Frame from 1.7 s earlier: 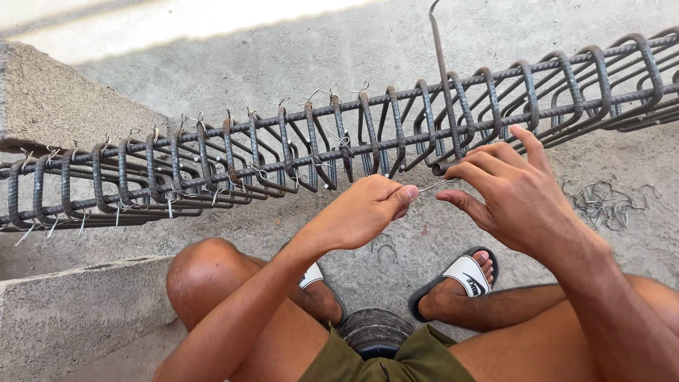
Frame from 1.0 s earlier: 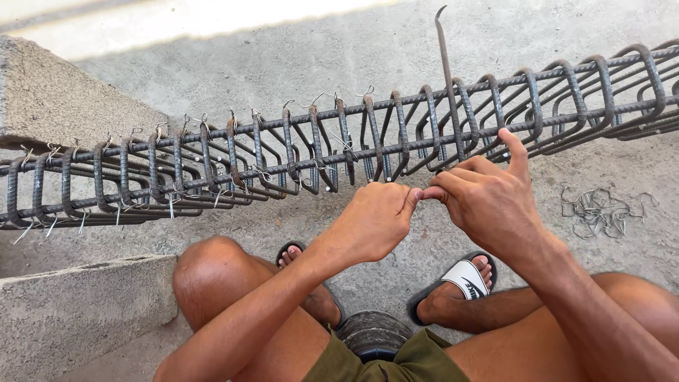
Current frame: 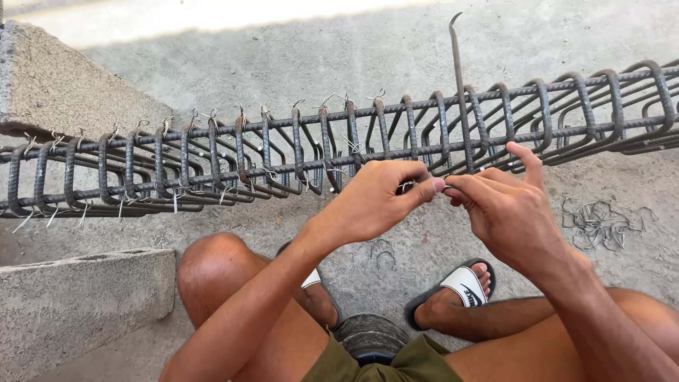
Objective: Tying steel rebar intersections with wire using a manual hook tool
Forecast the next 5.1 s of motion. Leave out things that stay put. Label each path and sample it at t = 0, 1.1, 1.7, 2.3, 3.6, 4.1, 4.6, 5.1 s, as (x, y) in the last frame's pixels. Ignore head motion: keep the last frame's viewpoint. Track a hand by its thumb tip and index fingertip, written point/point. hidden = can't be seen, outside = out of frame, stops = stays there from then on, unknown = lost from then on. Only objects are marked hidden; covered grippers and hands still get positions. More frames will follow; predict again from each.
short steel tie wire: (445, 188) (429, 198) (420, 213) (417, 217) (422, 171) (413, 155) (430, 147) (429, 131)
left hand: (439, 186)/(426, 198) (415, 194)/(399, 220) (406, 207)/(374, 222) (406, 210)/(370, 226) (405, 160)/(383, 198) (391, 148)/(389, 182) (418, 138)/(402, 152) (416, 118)/(388, 131)
right hand: (461, 193)/(450, 189) (440, 223)/(440, 216) (440, 234)/(438, 231) (437, 237)/(427, 233) (444, 187)/(453, 185) (429, 164)/(436, 155) (445, 165)/(447, 157) (455, 149)/(452, 144)

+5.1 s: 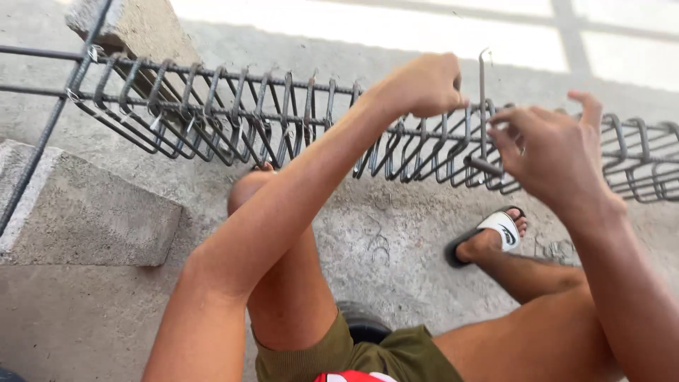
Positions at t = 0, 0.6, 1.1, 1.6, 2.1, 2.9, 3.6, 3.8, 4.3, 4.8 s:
short steel tie wire: (477, 115) (461, 158) (442, 154) (440, 149) (437, 144) (432, 148) (433, 150) (436, 150) (438, 151) (436, 137)
left hand: (466, 106)/(442, 111) (406, 113)/(406, 119) (414, 122)/(411, 127) (409, 131)/(410, 131) (407, 124)/(408, 124) (412, 123)/(412, 119) (427, 160)/(408, 127) (439, 153)/(410, 123) (444, 153)/(408, 126) (435, 131)/(414, 128)
right hand: (496, 133)/(494, 128) (487, 175)/(484, 179) (456, 170)/(460, 160) (453, 158)/(454, 158) (449, 158)/(451, 153) (438, 161)/(445, 141) (440, 156)/(450, 137) (445, 148)/(451, 135) (477, 126)/(475, 123) (496, 139)/(502, 133)

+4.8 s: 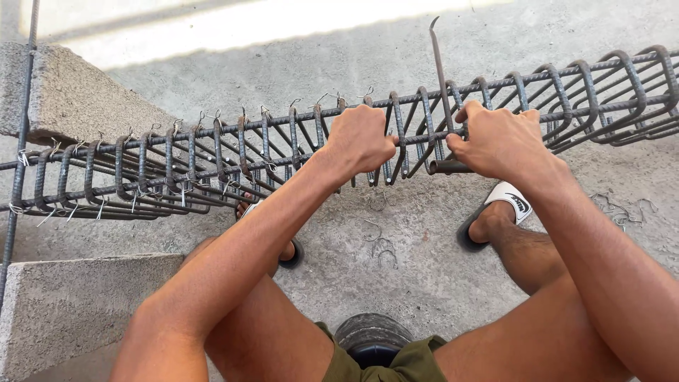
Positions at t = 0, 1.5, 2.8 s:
T-handled steel hook tool: (445, 98) (443, 97) (451, 146)
right hand: (456, 138)/(464, 126) (453, 143)/(460, 99) (476, 181)/(486, 176)

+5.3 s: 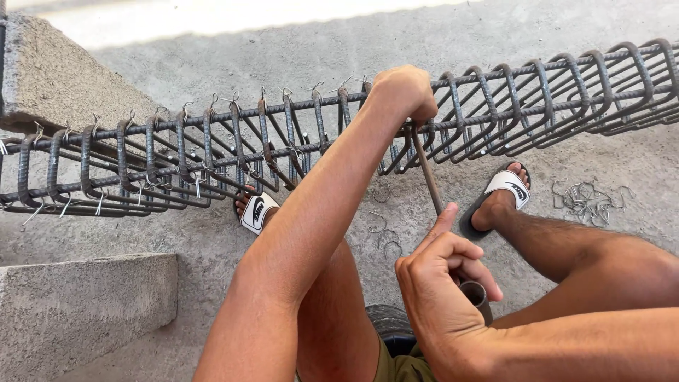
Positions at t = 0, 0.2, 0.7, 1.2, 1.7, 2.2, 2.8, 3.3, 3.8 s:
T-handled steel hook tool: hidden (439, 192) (453, 212) (447, 215) (454, 202) (440, 193) (441, 196) (428, 191) (422, 199)
left hand: (412, 117)/(410, 119) (411, 114)/(409, 118) (406, 114)/(407, 115) (404, 117)/(403, 116) (409, 119)/(400, 118) (403, 112)/(404, 114) (410, 123)/(401, 124) (399, 117)/(399, 122) (402, 117)/(402, 120)

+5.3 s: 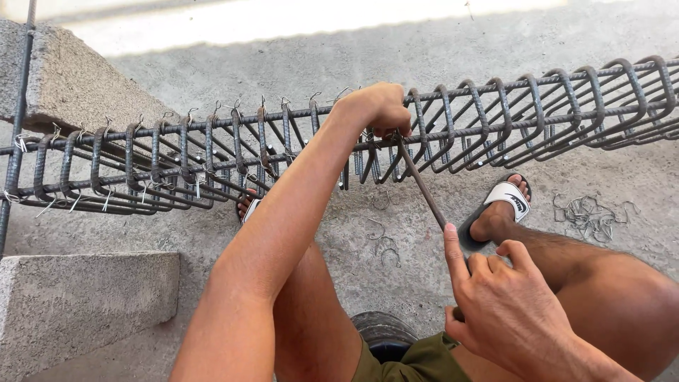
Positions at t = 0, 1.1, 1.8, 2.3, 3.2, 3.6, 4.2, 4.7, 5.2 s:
T-handled steel hook tool: (436, 212) (459, 219) (442, 223) (430, 224) (479, 247) (457, 252) (456, 247) (471, 247) (490, 215)
left hand: (405, 132)/(393, 139) (396, 133)/(398, 138) (395, 138)/(390, 141) (396, 138)/(389, 142) (426, 145)/(387, 143) (400, 145)/(384, 141) (389, 142)/(381, 142) (399, 120)/(376, 124) (351, 101)/(339, 109)
right hand: (451, 303)/(457, 226) (490, 311)/(469, 234) (519, 278)/(447, 236) (484, 279)/(434, 246) (567, 289)/(483, 262) (485, 296)/(482, 271) (463, 304)/(483, 276) (483, 300)/(503, 278) (519, 276)/(522, 248)

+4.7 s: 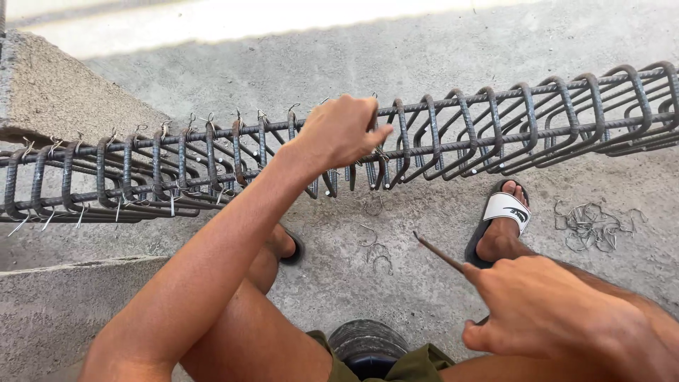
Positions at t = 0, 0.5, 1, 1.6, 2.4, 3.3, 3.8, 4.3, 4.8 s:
T-handled steel hook tool: (464, 271) (485, 237) (509, 209) (468, 198) (495, 175) (488, 136) (405, 160) (402, 150) (401, 158)
left hand: (388, 131)/(364, 134) (336, 111)/(325, 118) (336, 123)/(323, 135) (341, 126)/(327, 140) (365, 225)/(361, 230) (373, 236)/(365, 243) (369, 241)/(365, 243) (371, 236)/(364, 241) (370, 236)/(362, 241)
right hand: (474, 331)/(496, 306) (514, 306)/(519, 274) (597, 306)/(534, 220) (499, 288)/(482, 214) (530, 256)/(515, 189) (494, 226)/(506, 159) (400, 245)/(428, 177) (387, 239)/(405, 210) (393, 242)/(409, 211)

